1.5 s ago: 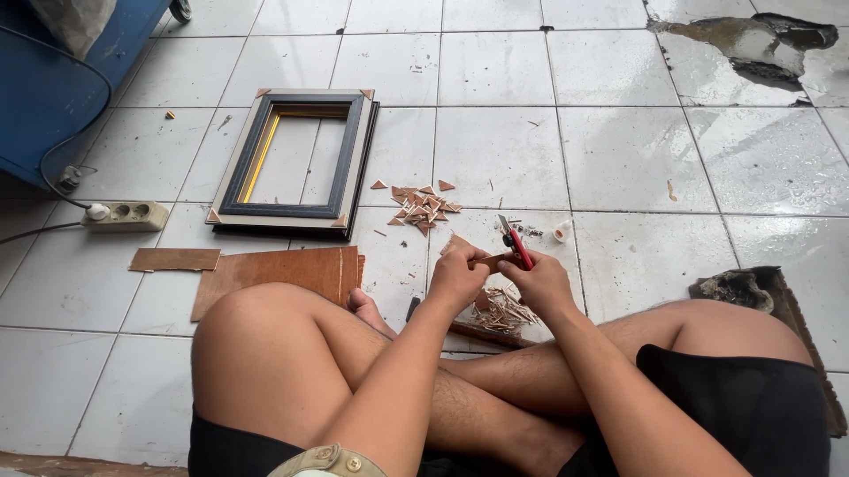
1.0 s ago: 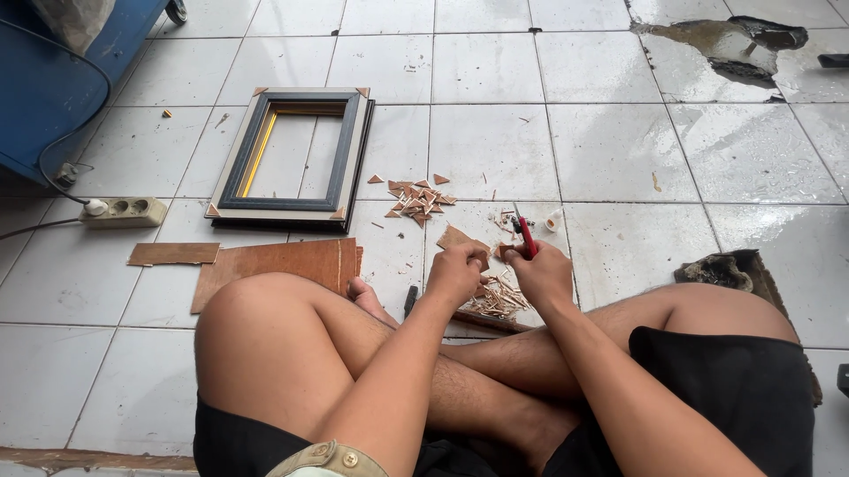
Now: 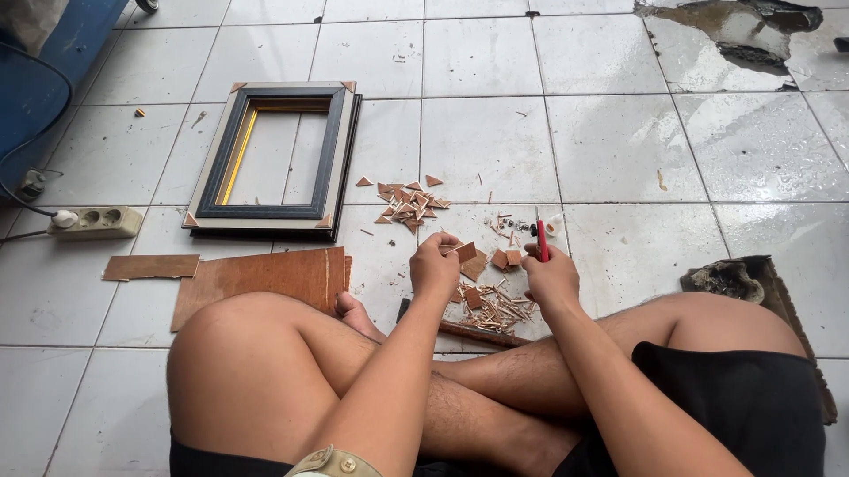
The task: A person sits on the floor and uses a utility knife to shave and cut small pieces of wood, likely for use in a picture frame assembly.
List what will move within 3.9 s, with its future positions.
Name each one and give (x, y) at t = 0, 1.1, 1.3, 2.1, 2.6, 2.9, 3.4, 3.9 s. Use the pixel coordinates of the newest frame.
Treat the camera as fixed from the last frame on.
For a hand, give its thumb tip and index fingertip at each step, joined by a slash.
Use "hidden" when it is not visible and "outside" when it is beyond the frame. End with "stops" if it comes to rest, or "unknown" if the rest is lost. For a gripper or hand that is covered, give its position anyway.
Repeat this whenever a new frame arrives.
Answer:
red utility knife: (541, 240) (465, 252) (463, 251) (476, 277) (501, 248) (499, 244) (526, 235) (567, 240)
small square wood piece: hidden hidden hidden hidden hidden hidden (500, 247) (513, 258)
left hand: (451, 257)/(457, 246) (449, 262)/(450, 255) (449, 262)/(450, 257) (447, 263)/(445, 260) (455, 266)/(457, 262) (471, 268)/(474, 260) (470, 263)/(473, 260) (453, 260)/(447, 243)
right hand: (525, 263)/(528, 251) (473, 263)/(480, 271) (474, 263)/(480, 271) (484, 288)/(493, 302) (492, 268)/(495, 270) (487, 261)/(494, 243) (503, 251)/(509, 253) (545, 252)/(546, 249)

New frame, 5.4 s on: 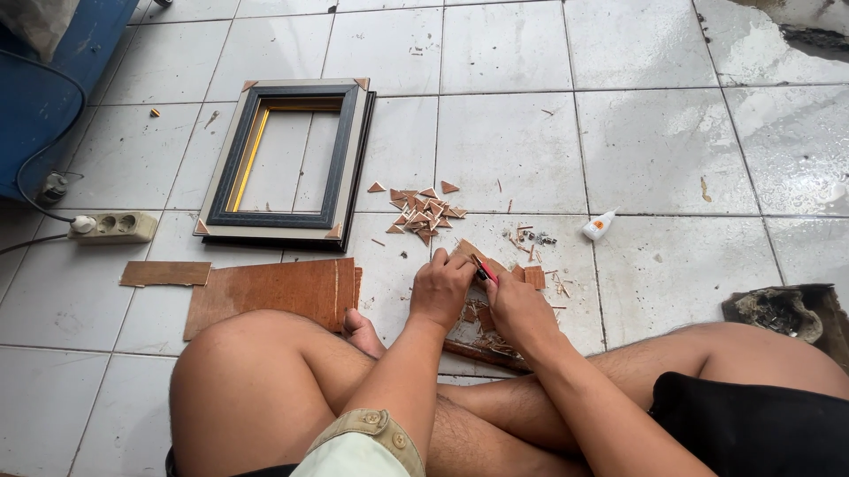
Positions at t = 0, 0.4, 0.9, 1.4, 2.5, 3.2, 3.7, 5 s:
red utility knife: (487, 270) (480, 269) (486, 282) (494, 302) (500, 296) (483, 279) (486, 280) (505, 266)
small thin wood strip: (475, 268) (469, 267) (472, 276) (473, 287) (479, 285) (470, 277) (473, 276) (479, 280)
right hand: (490, 282)/(500, 294) (487, 280)/(496, 294) (492, 292)/(505, 309) (500, 313)/(512, 330) (504, 309)/(514, 324) (488, 290)/(498, 299) (494, 294)/(504, 309) (490, 284)/(499, 292)

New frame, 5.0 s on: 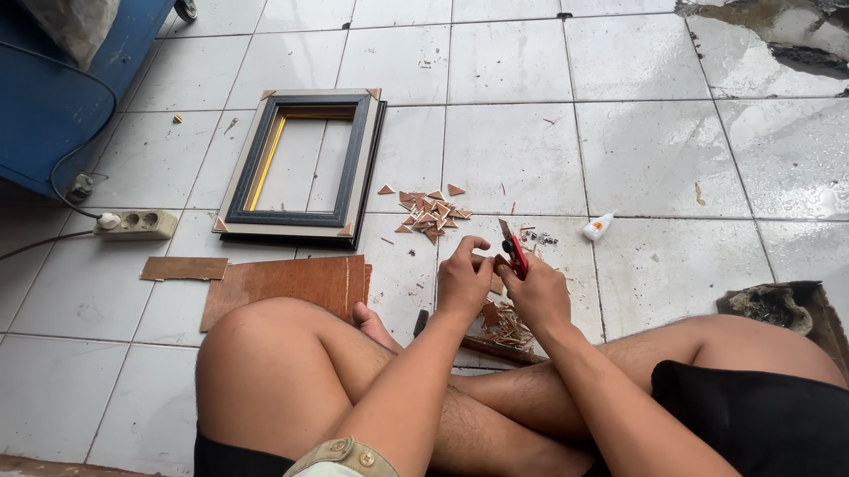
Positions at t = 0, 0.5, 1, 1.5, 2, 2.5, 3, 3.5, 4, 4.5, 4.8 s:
red utility knife: (515, 253) (507, 278) (511, 259) (504, 261) (496, 282) (493, 282) (492, 280) (489, 280) (491, 278) (521, 263) (519, 253)
small thin wood strip: (490, 266) (468, 269) (488, 268) (482, 273) (477, 276) (472, 270) (471, 271) (472, 273) (474, 272) (479, 267) (498, 269)
left hand: (488, 262)/(487, 250) (458, 268)/(467, 260) (478, 269)/(484, 254) (477, 268)/(481, 278) (460, 265)/(467, 276) (460, 264)/(469, 275) (459, 267)/(468, 276) (461, 267)/(467, 279) (463, 266)/(470, 280) (468, 262)/(475, 277) (495, 261)/(493, 280)
right hand: (501, 269)/(508, 278) (493, 297)/(509, 318) (493, 272)/(503, 286) (487, 271)/(496, 293) (494, 285)/(509, 309) (491, 284)/(507, 306) (490, 284)/(505, 307) (483, 283)/(499, 310) (486, 282)/(507, 310) (508, 273)/(515, 294) (500, 268)/(511, 282)

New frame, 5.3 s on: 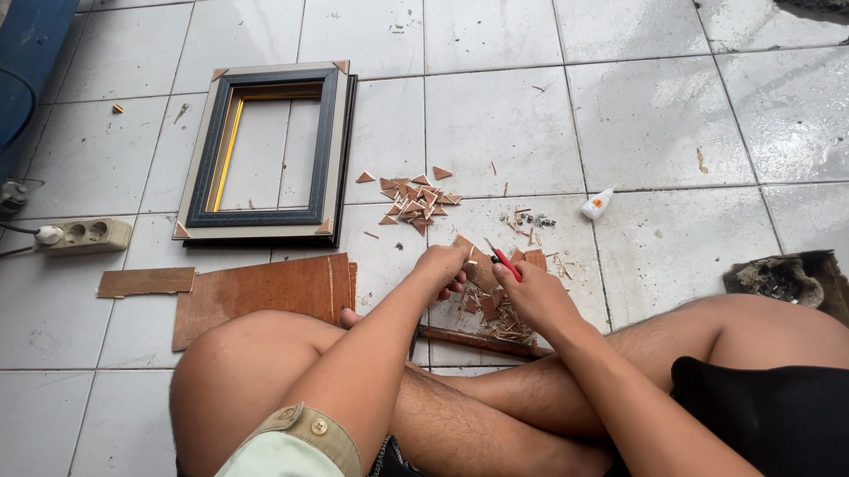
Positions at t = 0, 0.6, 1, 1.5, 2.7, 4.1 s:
red utility knife: (505, 262) (499, 283) (494, 281) (488, 276) (523, 244) (490, 304)
small thin wood strip: (470, 262) (469, 264) (468, 265) (467, 266) (476, 263) (416, 324)
left hand: (462, 259)/(466, 268) (459, 262)/(463, 280) (459, 262)/(461, 278) (456, 263)/(460, 277) (469, 252)/(470, 269) (399, 325)/(419, 329)
right hand: (498, 269)/(507, 287) (494, 283)/(508, 306) (491, 283)/(509, 307) (482, 280)/(503, 302) (505, 255)/(503, 277) (450, 337)/(441, 322)

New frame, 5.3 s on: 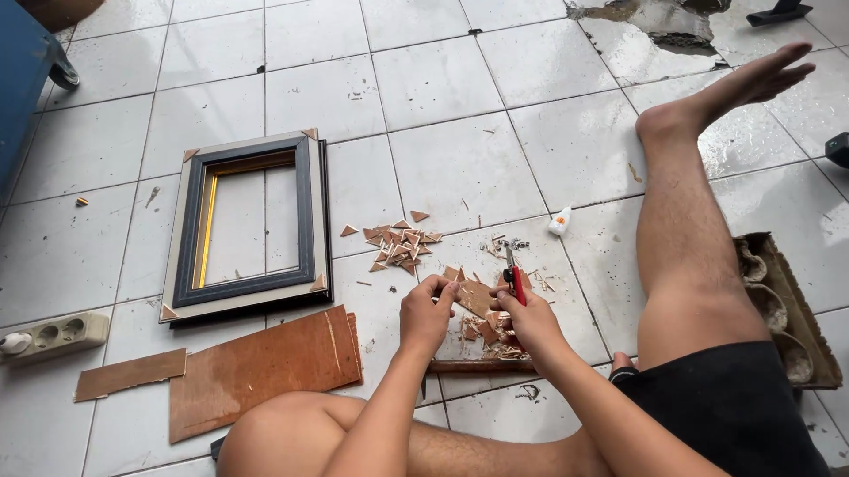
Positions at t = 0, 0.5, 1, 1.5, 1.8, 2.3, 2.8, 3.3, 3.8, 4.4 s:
red utility knife: (515, 280) (538, 290) (503, 312) (507, 296) (499, 301) (505, 330) (503, 328) (485, 299) (495, 316) (501, 330)
small thin wood strip: (455, 281) (416, 276) (466, 314) (466, 300) (476, 307) (465, 313) stops
left hand: (452, 287)/(458, 295) (423, 273)/(424, 265) (464, 332)/(468, 308) (463, 300)/(471, 322) (471, 310)/(476, 324) (459, 320)/(470, 334) (454, 316)/(463, 325) (457, 318)/(455, 325) (460, 305)/(463, 311) (459, 317)/(465, 327)
right hand: (501, 297)/(492, 293) (527, 305)/(521, 305) (508, 330)/(500, 317) (493, 326)/(488, 315) (495, 320)/(489, 309) (498, 329)/(505, 346) (498, 327)/(507, 346) (483, 326)/(488, 304) (485, 327)/(491, 323) (493, 327)/(500, 343)

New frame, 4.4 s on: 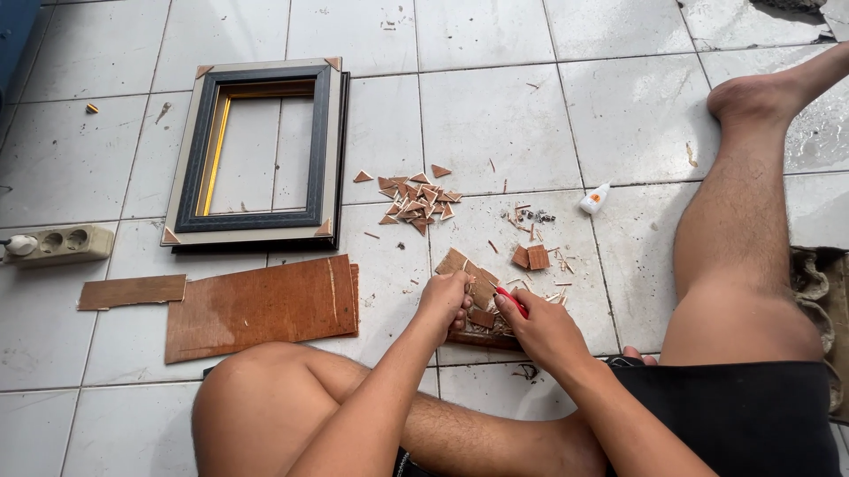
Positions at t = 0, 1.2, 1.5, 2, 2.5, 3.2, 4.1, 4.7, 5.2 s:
red utility knife: (509, 301) (500, 302) (496, 295) (500, 293) (528, 273) (523, 268) (506, 275) (504, 312) (504, 314)
small thin wood strip: (467, 277) (474, 282) (474, 285) (472, 277) (485, 283) (495, 287) (479, 283) (471, 287) (473, 293)
left hand: (466, 279)/(471, 291) (466, 282)/(474, 291) (467, 283)/(476, 292) (465, 281)/(474, 291) (479, 275)/(484, 295) (497, 290)/(486, 288) (477, 282)/(482, 295) (462, 287)/(474, 299) (462, 291)/(474, 299)
right hand: (501, 297)/(506, 313) (496, 302)/(511, 322) (493, 297)/(510, 318) (504, 292)/(503, 324) (509, 280)/(508, 287) (504, 284)/(506, 283) (492, 289)/(495, 298) (499, 311)/(506, 324) (498, 313)/(507, 326)

